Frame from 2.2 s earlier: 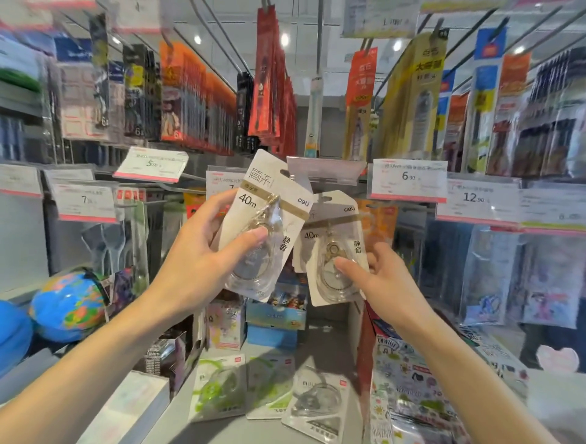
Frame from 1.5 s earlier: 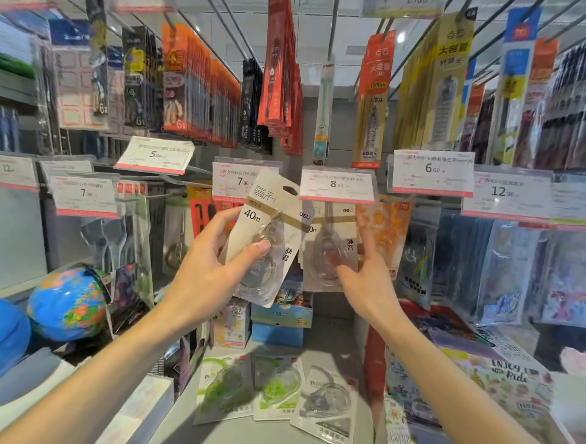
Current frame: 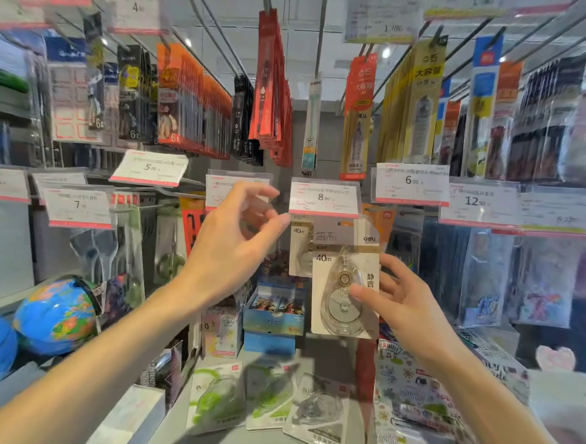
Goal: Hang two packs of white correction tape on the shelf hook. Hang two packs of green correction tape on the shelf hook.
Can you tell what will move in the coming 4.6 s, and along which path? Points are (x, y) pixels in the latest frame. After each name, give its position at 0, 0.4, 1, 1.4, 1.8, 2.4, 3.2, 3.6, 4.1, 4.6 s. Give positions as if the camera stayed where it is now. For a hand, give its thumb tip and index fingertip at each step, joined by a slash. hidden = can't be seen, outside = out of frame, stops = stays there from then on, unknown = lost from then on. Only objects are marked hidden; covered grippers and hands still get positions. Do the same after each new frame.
white correction tape pack: (345, 278) (344, 271) (350, 267) (362, 265) (331, 256) (316, 258) (311, 253) (308, 255) (311, 242) (311, 242)
8.00 price tag: (324, 198) (324, 198) (323, 204) (326, 193) (330, 183) (322, 205) stops
left hand: (287, 216)/(279, 196) (297, 221)/(296, 201) (296, 211)/(298, 182) (291, 202)/(299, 183) (293, 183)/(300, 174) (280, 259)/(286, 246) (301, 251)/(290, 220) (302, 252)/(294, 223) (262, 300)/(261, 288) (214, 355)/(209, 344)
right hand: (355, 287)/(359, 253) (354, 279)/(358, 247) (363, 277)/(363, 243) (376, 275)/(375, 238) (339, 265)/(345, 244) (320, 261)/(343, 220) (317, 252)/(338, 222) (322, 263)/(337, 228) (347, 310)/(346, 299) (324, 354)/(319, 351)

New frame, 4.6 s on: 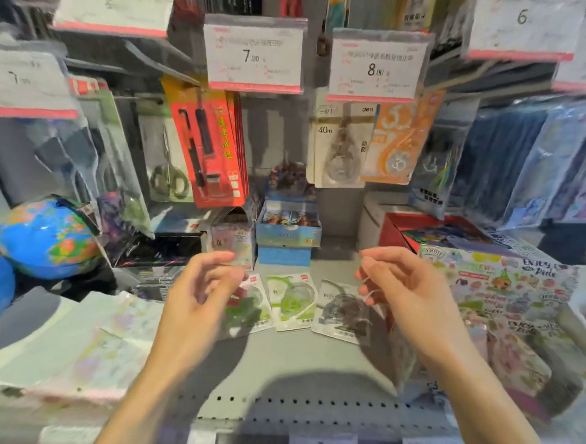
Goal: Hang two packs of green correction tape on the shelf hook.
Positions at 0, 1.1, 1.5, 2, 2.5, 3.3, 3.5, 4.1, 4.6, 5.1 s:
green correction tape pack: (245, 307) (247, 307) (245, 318) (243, 315) (242, 300) (239, 281) (235, 281) (237, 267) (224, 198) (223, 171)
green correction tape pack: (292, 299) (292, 299) (292, 299) (292, 299) (292, 299) (279, 302) (275, 304) (300, 284) (321, 222) (333, 180)
left hand: (246, 270)/(238, 260) (252, 309)/(250, 280) (243, 321)/(249, 289) (237, 320)/(237, 303) (245, 299)/(239, 263) (240, 277)/(238, 255) (238, 279)/(237, 255) (239, 271)/(232, 247) (222, 213)/(213, 181) (218, 182)/(200, 139)
right hand: (367, 262)/(361, 260) (326, 314)/(328, 300) (268, 295)/(268, 297) (253, 322)/(255, 303) (257, 313)/(260, 294) (264, 301)/(291, 285) (259, 308)/(278, 281) (299, 285)/(317, 266) (326, 232)/(344, 203) (330, 199)/(357, 156)

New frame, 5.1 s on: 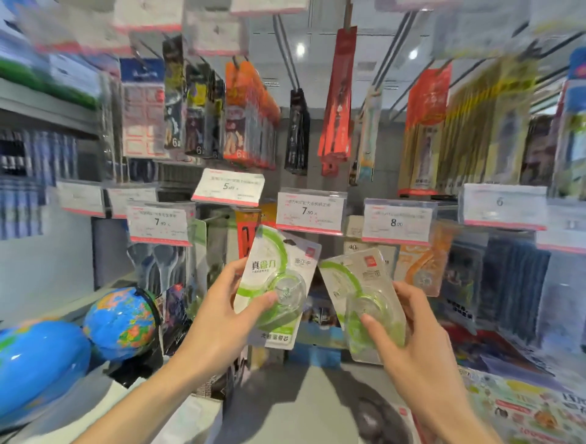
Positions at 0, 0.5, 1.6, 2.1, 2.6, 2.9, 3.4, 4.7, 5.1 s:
green correction tape pack: (277, 287) (281, 272) (252, 230) (269, 272) (249, 277) (239, 282) (253, 290) (349, 319) (323, 287)
green correction tape pack: (363, 304) (408, 299) (314, 259) (326, 266) (314, 257) (305, 251) (312, 252) stops
7.90 price tag: (310, 211) (310, 211) (310, 211) (310, 211) (310, 211) (310, 211) (310, 211) (318, 208) (315, 192)
left hand: (273, 295)/(263, 262) (276, 282)/(264, 243) (250, 240)/(239, 197) (268, 281)/(257, 241) (243, 287)/(240, 257) (236, 289)/(232, 263) (246, 295)/(241, 268) (282, 222)/(288, 213) (287, 193)/(285, 190)
right hand: (361, 318)/(382, 286) (390, 311)/(415, 276) (317, 259)/(340, 243) (326, 260)/(343, 258) (322, 248)/(347, 227) (320, 248)/(339, 233) (339, 274)/(333, 273) (371, 320)/(367, 291) (335, 289)/(341, 264)

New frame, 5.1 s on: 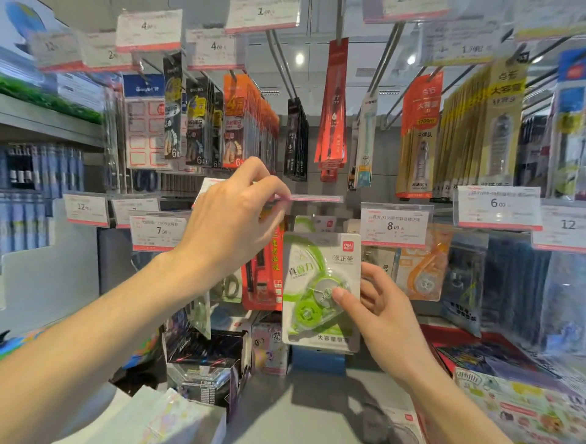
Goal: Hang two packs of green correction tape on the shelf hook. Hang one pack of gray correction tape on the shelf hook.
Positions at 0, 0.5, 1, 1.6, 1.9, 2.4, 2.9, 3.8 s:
green correction tape pack: (321, 291) (309, 265) (313, 267) (306, 258) (305, 263) (308, 253) stops
gray correction tape pack: (392, 427) (392, 427) (392, 427) (392, 427) (392, 427) (392, 427) (380, 436) (364, 407)
7.90 price tag: (311, 198) (311, 203) (308, 218) stops
left hand: (284, 200)/(282, 196) (285, 210)/(283, 206) (286, 268)/(280, 243) unknown
right hand: (334, 293)/(340, 268) (322, 257)/(333, 241) (326, 257)/(333, 247) (325, 249)/(342, 231) (328, 256)/(340, 242) (371, 315)/(367, 311) (373, 441)/(389, 428) (356, 428)/(383, 383)

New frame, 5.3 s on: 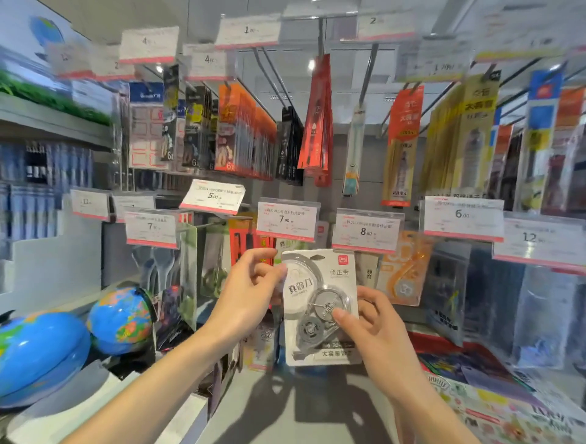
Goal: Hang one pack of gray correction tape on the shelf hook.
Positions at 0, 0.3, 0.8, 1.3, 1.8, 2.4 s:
gray correction tape pack: (320, 307) (319, 307) (298, 275) (292, 265) (293, 266) (298, 262)
7.90 price tag: (287, 220) (287, 220) (286, 203) (286, 204) (292, 216) (292, 216)
left hand: (283, 261)/(278, 250) (264, 244)/(266, 240) (257, 223)/(258, 212) (257, 225)/(258, 213) (281, 271)/(270, 234) (306, 263)/(281, 230)
right hand: (334, 312)/(346, 292) (336, 312)/(348, 290) (314, 275)/(327, 262) (307, 264)/(324, 264) (310, 260)/(326, 247) (319, 270)/(330, 248)

